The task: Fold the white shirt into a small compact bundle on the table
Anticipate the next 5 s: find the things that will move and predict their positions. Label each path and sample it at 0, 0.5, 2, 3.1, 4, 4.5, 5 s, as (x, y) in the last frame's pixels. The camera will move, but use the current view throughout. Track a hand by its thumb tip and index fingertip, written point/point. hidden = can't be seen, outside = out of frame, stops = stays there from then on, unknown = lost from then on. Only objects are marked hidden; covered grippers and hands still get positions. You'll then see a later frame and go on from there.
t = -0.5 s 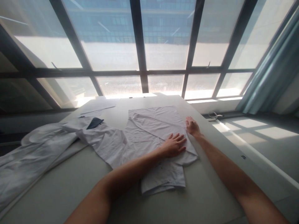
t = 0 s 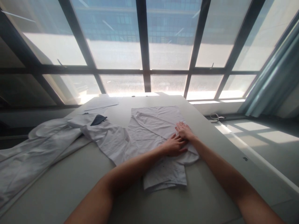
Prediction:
white shirt: (159, 142) (159, 140) (159, 144) (159, 144) (159, 143) (163, 146) (163, 146)
left hand: (188, 150)/(189, 142) (188, 150)/(190, 142) (180, 137)/(181, 129) (170, 131)/(172, 124) (161, 124)/(161, 119) unknown
right hand: (176, 128)/(176, 124) (194, 122)/(193, 118) (180, 127)/(178, 123) (172, 130)/(172, 125) (171, 131)/(172, 125) (175, 136)/(175, 129) (190, 137)/(192, 131)

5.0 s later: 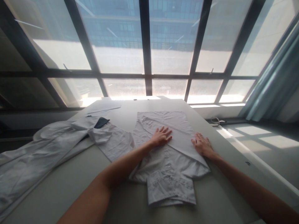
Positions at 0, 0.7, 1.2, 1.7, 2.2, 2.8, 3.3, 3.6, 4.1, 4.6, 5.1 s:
left hand: (173, 137)/(172, 131) (172, 137)/(172, 131) (172, 137)/(172, 131) (172, 137)/(172, 131) (172, 137)/(172, 131) (170, 137)/(170, 130) (157, 129)/(154, 124) (155, 127)/(154, 124) (109, 138)/(113, 129) unknown
right hand: (192, 140)/(194, 134) (177, 126)/(177, 122) (183, 120)/(184, 117) (181, 121)/(181, 118) (175, 124)/(175, 120) (179, 133)/(179, 128) (178, 133)/(179, 128) (178, 134)/(179, 128) (179, 134)/(179, 129) (179, 134)/(179, 129) (176, 132)/(173, 128)

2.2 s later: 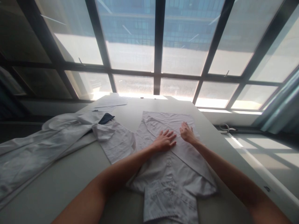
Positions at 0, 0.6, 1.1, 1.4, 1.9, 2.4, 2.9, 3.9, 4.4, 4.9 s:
left hand: (176, 143)/(177, 135) (174, 142)/(175, 134) (160, 131)/(158, 125) (159, 129)/(158, 125) (111, 136)/(116, 127) unknown
right hand: (181, 128)/(181, 124) (184, 139)/(185, 133) (183, 139)/(185, 133) (183, 139)/(184, 133) (184, 139)/(184, 134) (184, 139)/(184, 134) (181, 137)/(179, 133) (177, 132)/(176, 131) (183, 122)/(185, 119) (184, 116)/(187, 118)

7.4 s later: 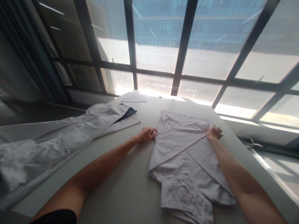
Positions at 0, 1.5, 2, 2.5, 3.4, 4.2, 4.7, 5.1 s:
left hand: (156, 134)/(157, 133) (155, 133)/(157, 132) (156, 132)/(157, 132) (156, 133)/(157, 131) (160, 162)/(169, 153) (160, 164)/(167, 153) (159, 163)/(166, 153) (160, 167)/(167, 157)
right hand: (210, 129)/(212, 126) (157, 182)/(151, 176) (152, 188)/(148, 174) (151, 187)/(148, 173) (164, 163)/(161, 163) (169, 137)/(170, 130) (196, 129)/(199, 126) (208, 128)/(208, 126)

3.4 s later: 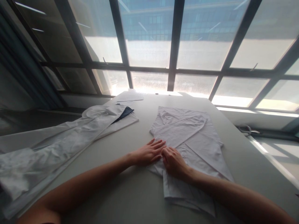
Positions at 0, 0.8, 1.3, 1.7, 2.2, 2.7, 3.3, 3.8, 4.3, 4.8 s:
left hand: (161, 157)/(169, 147) (161, 159)/(167, 148) (160, 158)/(166, 147) (161, 161)/(167, 151) (159, 155)/(157, 157) (160, 149)/(158, 153) (157, 144)/(159, 135) (155, 127)/(156, 125) (153, 128)/(154, 127) (167, 147)/(170, 139)
right hand: (165, 157)/(162, 158) (168, 132)/(168, 125) (194, 122)/(197, 119) (206, 120)/(205, 118) (210, 117)/(205, 119) unknown

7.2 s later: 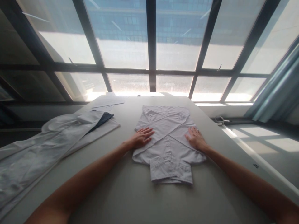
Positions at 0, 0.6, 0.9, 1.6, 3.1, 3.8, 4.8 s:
left hand: (152, 139)/(155, 132) (151, 142)/(154, 134) (151, 144)/(154, 136) (145, 134)/(147, 127) unknown
right hand: (186, 135)/(190, 129) (188, 131)/(192, 126) (188, 133)/(191, 128) (195, 129)/(195, 126) (184, 137)/(182, 131) (190, 133)/(188, 125) (185, 137)/(183, 131)

